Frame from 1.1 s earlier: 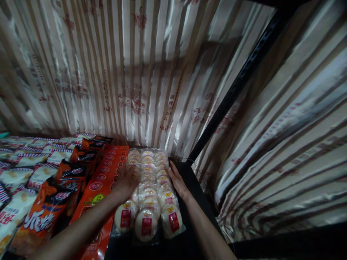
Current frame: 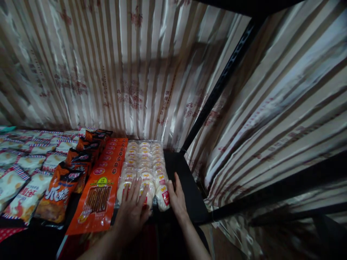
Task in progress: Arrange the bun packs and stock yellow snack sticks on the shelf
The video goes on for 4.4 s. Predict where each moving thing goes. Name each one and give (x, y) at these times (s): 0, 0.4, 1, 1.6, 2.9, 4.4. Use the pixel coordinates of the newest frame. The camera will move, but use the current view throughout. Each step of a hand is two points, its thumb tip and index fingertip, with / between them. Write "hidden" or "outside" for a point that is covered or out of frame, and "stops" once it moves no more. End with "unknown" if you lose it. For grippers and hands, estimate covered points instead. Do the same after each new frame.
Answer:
left hand: (146, 208)/(148, 187) (148, 206)/(148, 187) (149, 201)/(150, 184) (139, 188)/(136, 174) (153, 189)/(153, 175) (156, 188)/(153, 174)
right hand: (170, 182)/(175, 174) (167, 182)/(171, 176) (162, 181)/(166, 174) (148, 184)/(153, 171) (149, 154)/(152, 147) (138, 149)/(141, 144)

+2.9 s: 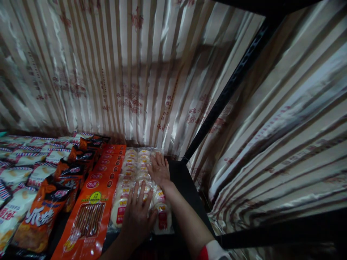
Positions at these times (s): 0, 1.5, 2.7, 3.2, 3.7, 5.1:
left hand: (152, 208)/(152, 191) (156, 208)/(153, 190) (156, 208)/(151, 188) (154, 210)/(150, 189) (145, 209)/(147, 192) (136, 233)/(139, 218)
right hand: (148, 165)/(152, 156) (136, 158)/(140, 153) (134, 148)/(136, 144) (169, 201)/(172, 189) (162, 223)/(169, 210) (162, 222)/(174, 204)

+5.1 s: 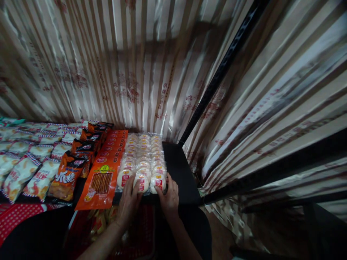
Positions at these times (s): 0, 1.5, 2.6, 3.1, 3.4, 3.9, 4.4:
left hand: (138, 191)/(140, 181) (137, 196)/(142, 188) (156, 198)/(161, 192) (158, 196)/(162, 189) (158, 197)/(162, 189) (136, 197)/(141, 187) (124, 191)/(126, 182)
right hand: (158, 185)/(168, 173) (162, 172)/(161, 164) (171, 174)/(169, 168) (171, 172)/(167, 166) (168, 171)/(164, 164) (154, 188)/(149, 179) (141, 206)/(133, 199)

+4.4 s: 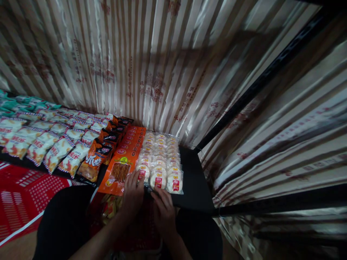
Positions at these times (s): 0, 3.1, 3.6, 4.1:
red plastic basket of snacks: (122, 219) (149, 222) (149, 223) (150, 225)
left hand: (142, 184)/(144, 177) (153, 256)/(159, 246) (155, 257)/(159, 247) outside/(163, 250)

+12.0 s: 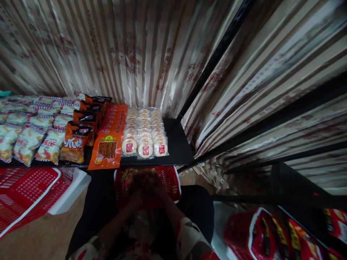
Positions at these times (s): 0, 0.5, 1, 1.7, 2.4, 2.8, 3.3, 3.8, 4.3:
yellow wrapped snack stick: hidden hidden hidden (156, 176) (164, 171) (166, 164) (167, 157) (173, 150) (175, 132)
left hand: (142, 193)/(144, 194) (146, 185)/(146, 182) (152, 181)/(152, 181) (158, 176)/(156, 177) (164, 173)/(162, 167) (165, 169)/(163, 162) (167, 160)/(161, 155) (173, 145)/(167, 144) (171, 130)/(171, 129)

